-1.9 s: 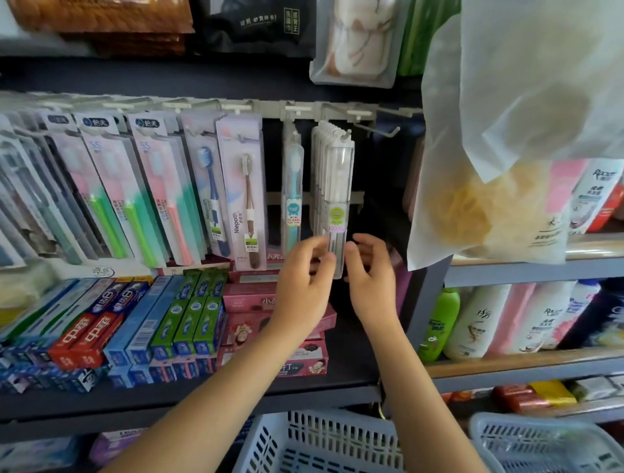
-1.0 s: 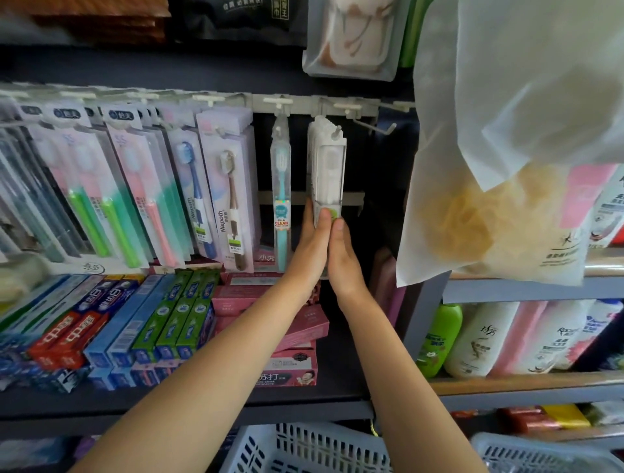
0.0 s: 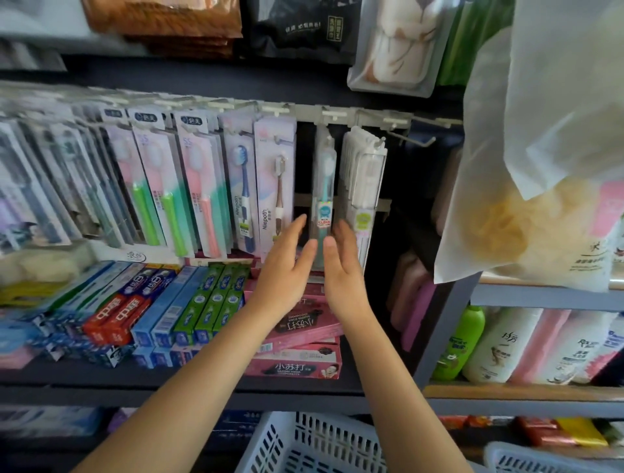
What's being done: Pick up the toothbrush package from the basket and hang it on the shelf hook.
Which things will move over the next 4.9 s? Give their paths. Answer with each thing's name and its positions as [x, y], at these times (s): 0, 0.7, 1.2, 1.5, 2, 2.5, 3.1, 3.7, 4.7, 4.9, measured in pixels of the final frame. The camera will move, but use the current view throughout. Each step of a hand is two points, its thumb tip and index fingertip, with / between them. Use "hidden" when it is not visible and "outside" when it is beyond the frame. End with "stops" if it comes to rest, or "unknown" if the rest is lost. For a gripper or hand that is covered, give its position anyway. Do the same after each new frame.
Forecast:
blue toothbrush in lilac package: [242, 185] [242, 185] [242, 185] [242, 185] [242, 185] [242, 185] [240, 184] [226, 182] [233, 188] [229, 189]
left hand: [314, 240]/[305, 214] [316, 232]/[315, 216] [312, 277]/[299, 247] [295, 273]/[292, 249] [253, 237]/[252, 213] [245, 230]/[252, 208] [208, 201]/[211, 179] [205, 154]/[214, 126] [186, 152]/[173, 105] [189, 153]/[176, 106]
right hand: [326, 239]/[338, 220] [324, 234]/[327, 222] [326, 289]/[334, 256] [319, 285]/[319, 242] [260, 247]/[286, 214] [268, 242]/[272, 206] [246, 181]/[259, 174] [217, 148]/[256, 114] [215, 116]/[245, 115] [213, 118]/[241, 116]

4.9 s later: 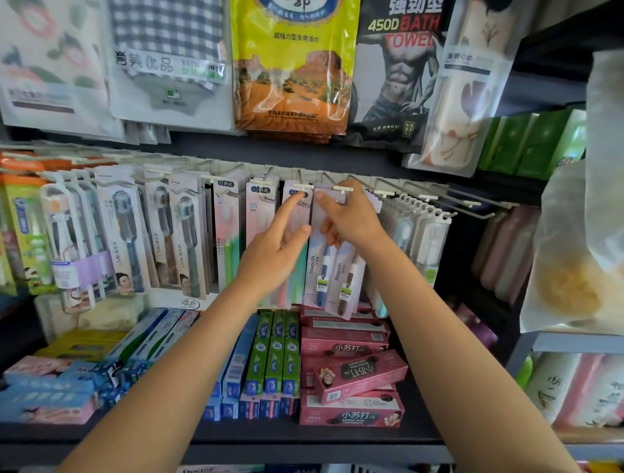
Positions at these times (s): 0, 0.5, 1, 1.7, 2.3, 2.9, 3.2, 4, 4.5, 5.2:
left hand: [309, 222]/[308, 188] [311, 227]/[306, 189] [313, 227]/[304, 189] [307, 273]/[303, 261] [319, 274]/[315, 273] [313, 274]/[314, 273] [295, 286]/[291, 279] [257, 295]/[261, 302] [253, 299]/[258, 302] [222, 298]/[227, 295]
right hand: [318, 192]/[334, 190] [319, 199]/[333, 193] [327, 200]/[338, 193] [329, 272]/[338, 265] [356, 285]/[378, 271] [359, 264]/[369, 262] [357, 281]/[369, 272] [286, 298]/[274, 300] [282, 300]/[277, 301] [264, 282]/[245, 289]

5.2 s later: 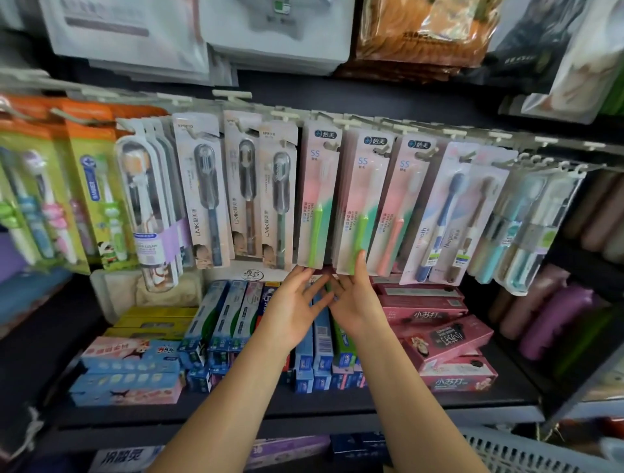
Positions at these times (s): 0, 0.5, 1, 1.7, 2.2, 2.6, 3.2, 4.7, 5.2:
left hand: [313, 269]/[317, 266] [263, 279]/[267, 275] [247, 257]/[257, 253] [250, 271]/[253, 268] [246, 275]/[248, 269] [242, 264]/[245, 259] [250, 268]/[254, 260] [227, 267]/[236, 264] [251, 278]/[261, 265]
right hand: [358, 251]/[330, 259] [302, 276]/[292, 285] [281, 248]/[262, 263] [276, 265]/[271, 266] [278, 265]/[277, 265] [276, 257]/[274, 261] [278, 253]/[273, 260] [274, 257]/[290, 264] [302, 269]/[298, 264]

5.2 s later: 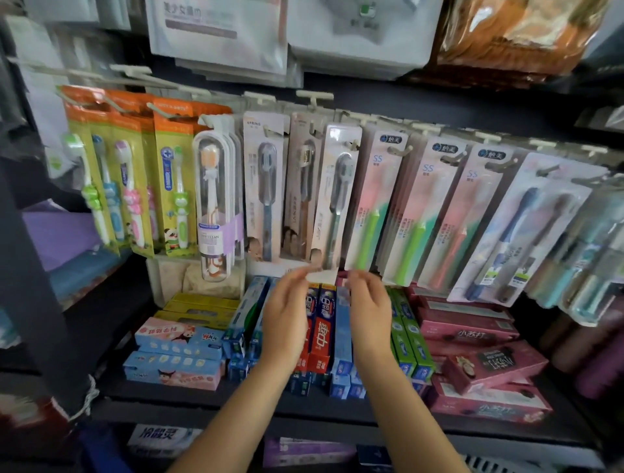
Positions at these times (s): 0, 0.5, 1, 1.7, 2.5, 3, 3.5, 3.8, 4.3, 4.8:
left hand: [301, 277]/[311, 265] [318, 251]/[316, 240] [319, 254]/[330, 250] [317, 266]/[323, 263] [331, 223]/[326, 202] [320, 239]/[317, 220] [313, 263]/[318, 262] [288, 276]/[296, 269] [299, 237]/[298, 216] [292, 229]/[294, 210]
right hand: [353, 273]/[347, 267] [338, 249]/[347, 239] [334, 264]/[326, 254] [336, 267]/[332, 257] [339, 235]/[332, 226] [328, 249]/[330, 245] [332, 266]/[331, 264] [329, 277]/[325, 274] [308, 247]/[317, 219] [309, 248]/[317, 211]

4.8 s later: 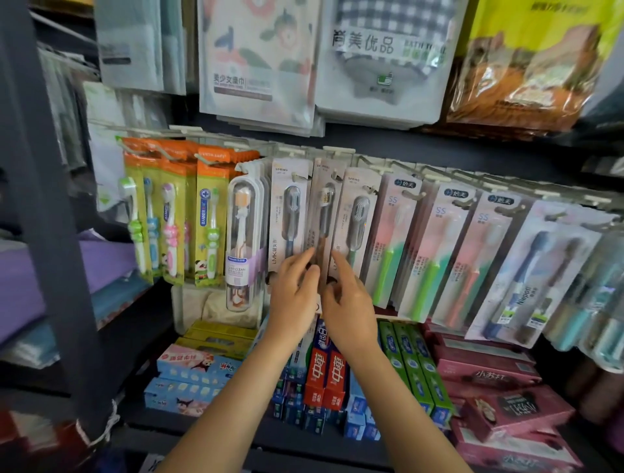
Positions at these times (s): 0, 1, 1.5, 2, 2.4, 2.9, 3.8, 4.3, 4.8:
left hand: [312, 264]/[314, 245] [344, 247]/[338, 214] [350, 219]/[335, 179] [355, 223]/[336, 178] [344, 230]/[336, 179] [349, 229]/[336, 182] [353, 256]/[340, 190] [343, 277]/[332, 219] [309, 310]/[294, 265]
right hand: [328, 282]/[335, 247] [352, 273]/[350, 249] [357, 228]/[368, 191] [354, 221]/[366, 181] [355, 227]/[367, 182] [352, 224]/[364, 180] [334, 221]/[353, 180] [346, 229]/[363, 193] [345, 302]/[343, 261]

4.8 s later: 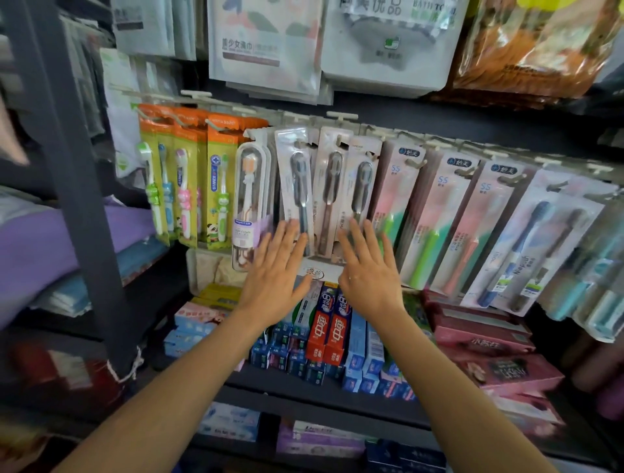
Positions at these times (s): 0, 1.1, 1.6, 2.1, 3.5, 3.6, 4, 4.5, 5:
left hand: [312, 274]/[300, 232] [295, 194]/[283, 166] [298, 185]/[283, 166] [302, 195]/[285, 170] [292, 227]/[280, 187] [289, 235]/[280, 202] [279, 262]/[283, 251] [281, 270]/[284, 267] [243, 255]/[247, 241]
right hand: [347, 268]/[346, 229] [308, 181]/[318, 173] [302, 182]/[305, 181] [301, 187]/[304, 193] [308, 205]/[308, 205] [306, 218]/[306, 217] [300, 256]/[296, 252] [301, 260]/[296, 258] [258, 256]/[270, 253]

